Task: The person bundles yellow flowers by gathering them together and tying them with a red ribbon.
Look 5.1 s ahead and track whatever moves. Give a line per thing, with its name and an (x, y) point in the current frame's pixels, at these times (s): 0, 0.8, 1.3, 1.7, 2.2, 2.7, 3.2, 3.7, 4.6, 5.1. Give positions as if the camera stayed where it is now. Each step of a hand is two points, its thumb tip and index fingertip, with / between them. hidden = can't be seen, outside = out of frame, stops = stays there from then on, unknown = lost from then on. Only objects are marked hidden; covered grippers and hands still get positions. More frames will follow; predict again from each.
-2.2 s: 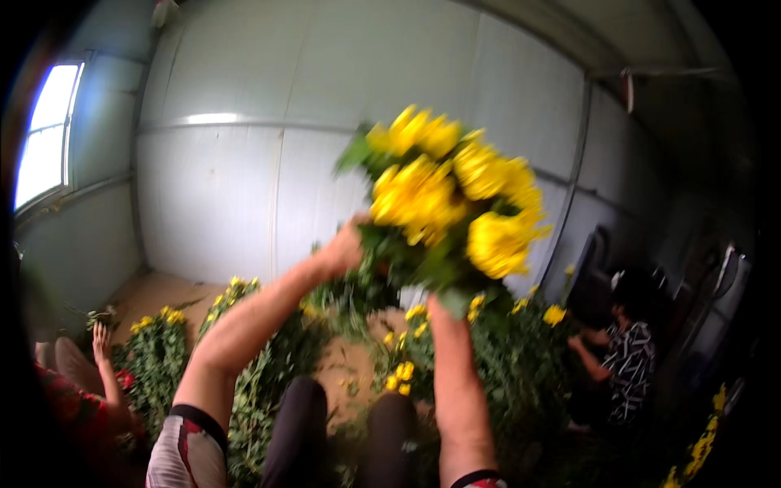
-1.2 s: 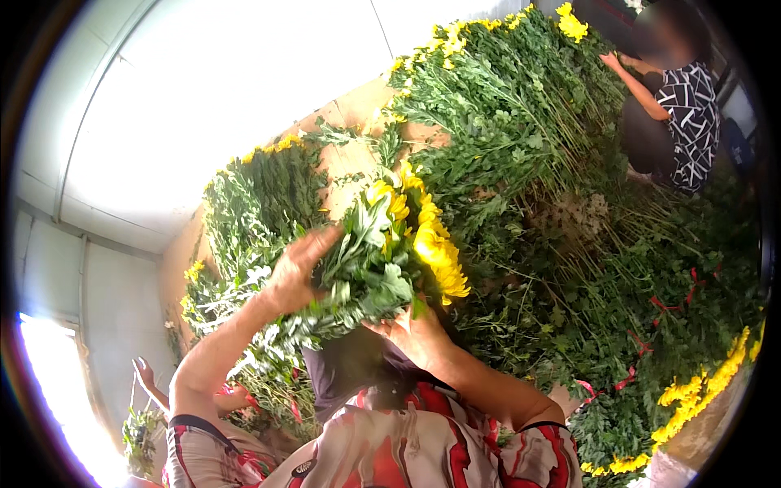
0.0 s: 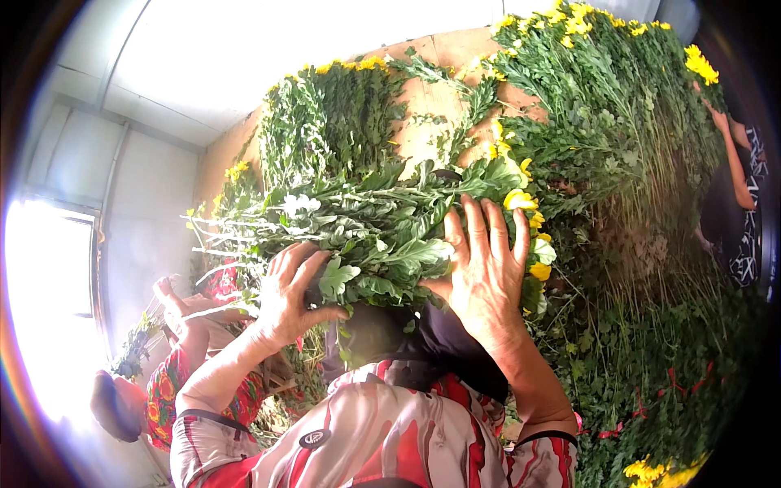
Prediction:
bunch of yellow flowers: (378, 238) (427, 240) (440, 252) (447, 248) (445, 241) (433, 254) (418, 250) (417, 246) (429, 229) (389, 248)
left hand: (347, 319)/(325, 254) (367, 299)/(391, 209) (353, 284)/(367, 221) (375, 265)/(371, 210) (378, 267)/(380, 215) (372, 269)/(371, 214) (368, 262)/(375, 221) (367, 259)/(380, 229) (371, 266)/(380, 204) (397, 288)/(395, 207)
right hand: (426, 280)/(456, 213) (433, 291)/(473, 219) (498, 278)/(548, 195) (529, 269)/(553, 190) (553, 369)/(534, 287) (505, 251)/(527, 183) (561, 233)/(593, 202) (543, 233)/(559, 188) (523, 334)/(574, 298) (423, 285)/(394, 184)

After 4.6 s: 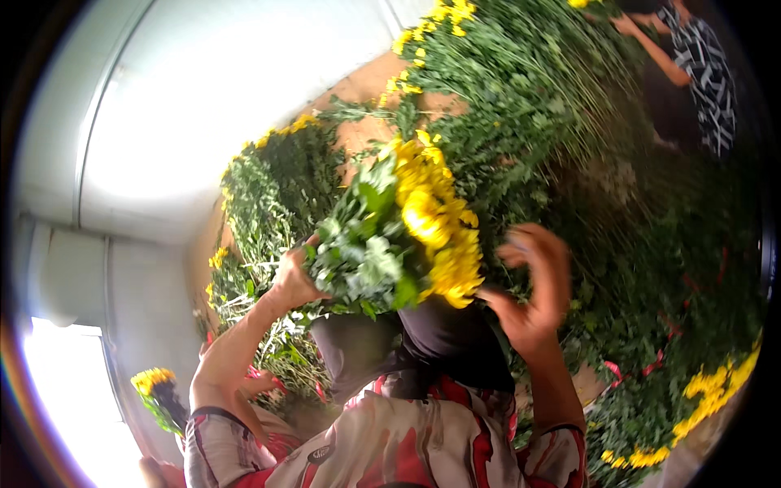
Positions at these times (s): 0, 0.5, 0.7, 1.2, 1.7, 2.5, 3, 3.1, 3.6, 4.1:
bunch of yellow flowers: (378, 244) (344, 270) (333, 277) (329, 269) (345, 259) (349, 273) (343, 267) (341, 269) (355, 271) (351, 265)
red ribbon: hidden hidden hidden (318, 394) (318, 394) (174, 311) (326, 214) (334, 219) (341, 238) (335, 229)
left hand: (339, 293)/(329, 237) (365, 304)/(337, 234) (330, 309)/(307, 247) (348, 280)/(337, 261) (325, 378)/(320, 378) (224, 325)/(209, 310) (350, 294)/(324, 243) (347, 287)/(326, 243) (340, 295)/(331, 251) (337, 297)/(328, 257)
right hand: (464, 296)/(494, 243) (385, 293)/(326, 214) (377, 290)/(335, 230) (378, 282)/(313, 234) (387, 264)/(335, 220) (364, 249)/(324, 238) (361, 269)/(327, 234) (355, 262)/(320, 232) (333, 211)/(306, 204) (345, 191)/(348, 190)

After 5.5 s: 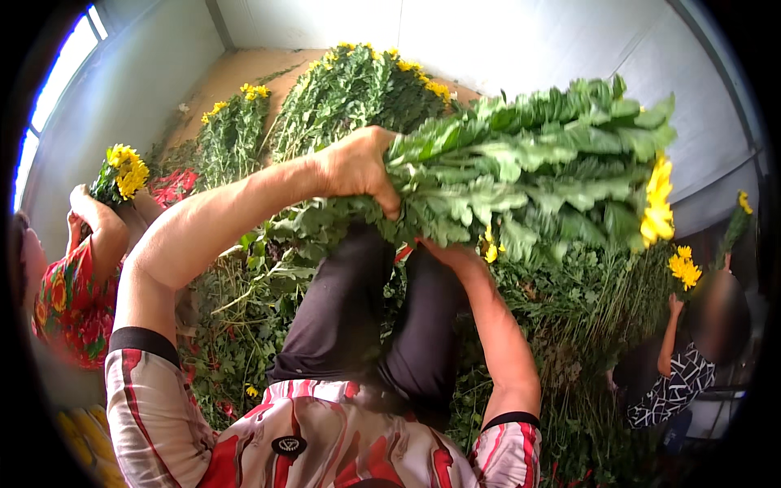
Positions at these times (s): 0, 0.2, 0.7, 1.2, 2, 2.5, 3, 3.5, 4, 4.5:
bunch of yellow flowers: (451, 177) (431, 173) (396, 259) (391, 252) (428, 250) (414, 251) (408, 261) stops
red ribbon: (404, 253) (420, 248) (432, 272) (443, 267) (437, 253) (423, 203) (419, 239) (413, 234) (434, 232) (434, 244)
left hand: (391, 212)/(408, 177) (379, 209)/(384, 156) (385, 269)/(405, 237) (397, 276)/(417, 236) (401, 291)/(432, 240) (432, 304)/(427, 246) (415, 228)/(418, 231) (424, 216)/(424, 228) (423, 221)/(428, 212) (419, 242)/(431, 237)
right hand: (417, 224)/(416, 232) (425, 278)/(430, 284) (420, 207)/(427, 189) (423, 239)/(397, 225) (426, 210)/(423, 211) (427, 208)/(428, 207) (436, 239)/(440, 233) (414, 253)/(429, 243) (439, 234)/(442, 210) (432, 244)/(425, 235)

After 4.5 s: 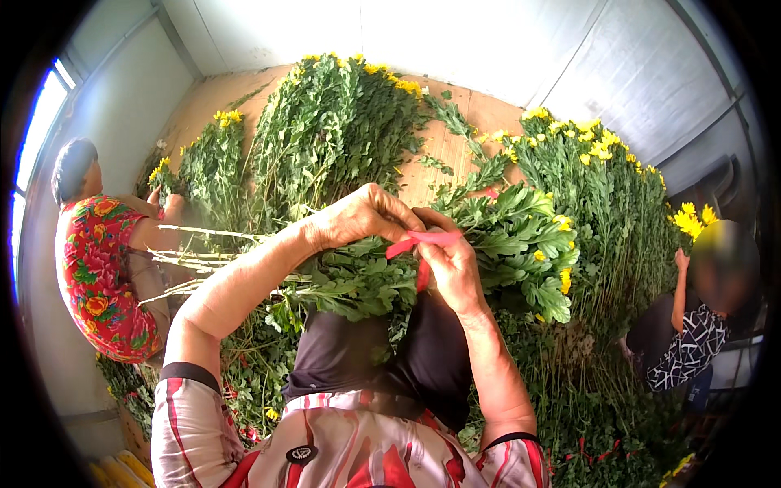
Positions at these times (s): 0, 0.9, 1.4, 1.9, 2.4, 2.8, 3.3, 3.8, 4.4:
red ribbon: (419, 244) (422, 261) (424, 246) (413, 254) (410, 267) (401, 252) (409, 232) (419, 239) (426, 253)
left hand: (406, 243)/(416, 237) (412, 238)/(423, 228) (416, 222)/(404, 216) (378, 228)/(371, 217) (403, 201)/(397, 217) (418, 265)/(423, 253) (412, 236)/(414, 232) (408, 250)/(413, 243) (415, 261)/(422, 250)
right hand: (419, 243)/(411, 236) (429, 238)/(421, 235) (438, 222)/(418, 216) (447, 263)/(445, 254) (429, 296)/(440, 302) (406, 243)/(409, 236) (417, 257)/(423, 255) (423, 251)/(424, 250) (440, 266)/(436, 256)

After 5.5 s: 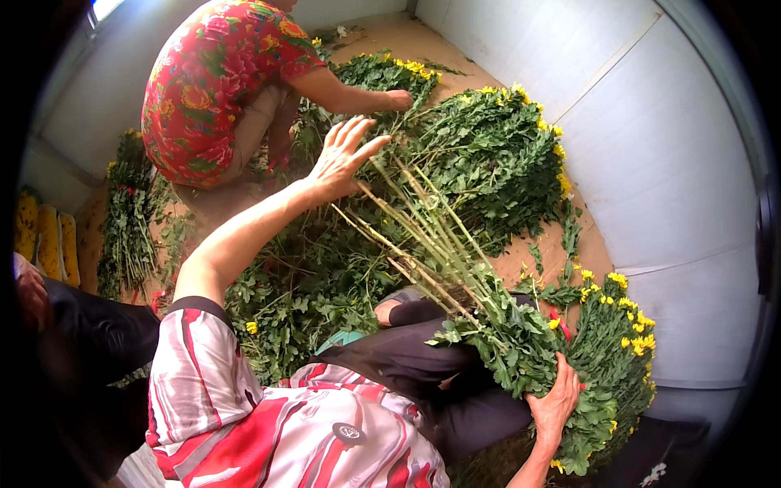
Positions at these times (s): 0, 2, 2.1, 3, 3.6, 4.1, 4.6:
bunch of yellow flowers: (527, 348) outside outside hidden hidden hidden hidden
teal plastic stool: (342, 340) (342, 340) (342, 340) (342, 340) (355, 397) (372, 381) (416, 353)
left hand: (362, 191)/(388, 144) (551, 214)/(546, 213) (549, 216)/(545, 215) (496, 230)/(494, 226) (404, 270)/(401, 263) (374, 292)/(368, 287) (399, 270)/(395, 265)

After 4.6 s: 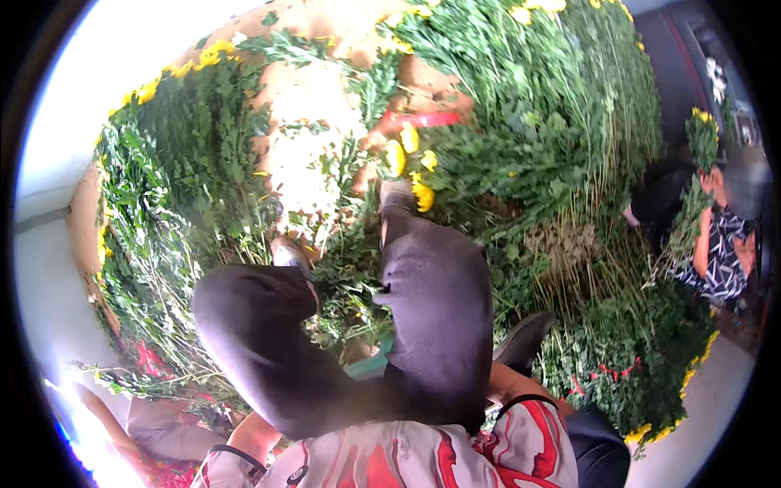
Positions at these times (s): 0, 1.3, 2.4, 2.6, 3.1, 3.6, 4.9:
teal plastic stool: (372, 360) (376, 323) stops
loose yellow flower stems: (476, 177) (498, 198) (507, 181) (456, 158) (427, 78) (408, 86) (439, 67)
leafy stem with white flower: (299, 49) (299, 49) (299, 49) (299, 49) (299, 49) (263, 63) (203, 31)
single yellow flower stem: (366, 110) (366, 110) (366, 110) (366, 110) (366, 110) hidden (290, 76)
left hand: (286, 342)/(283, 336) (222, 233)/(224, 224) (234, 214)/(235, 205) (225, 218)/(225, 209) (317, 131)/(326, 115) (315, 77)/(316, 78) (278, 105)/(283, 107)
right hand: (516, 306)/(517, 313) (497, 248)/(509, 239) (494, 240)/(485, 200) (469, 171)/(459, 132) (429, 82)/(441, 64) (374, 137)/(385, 130) (448, 84)/(456, 67)

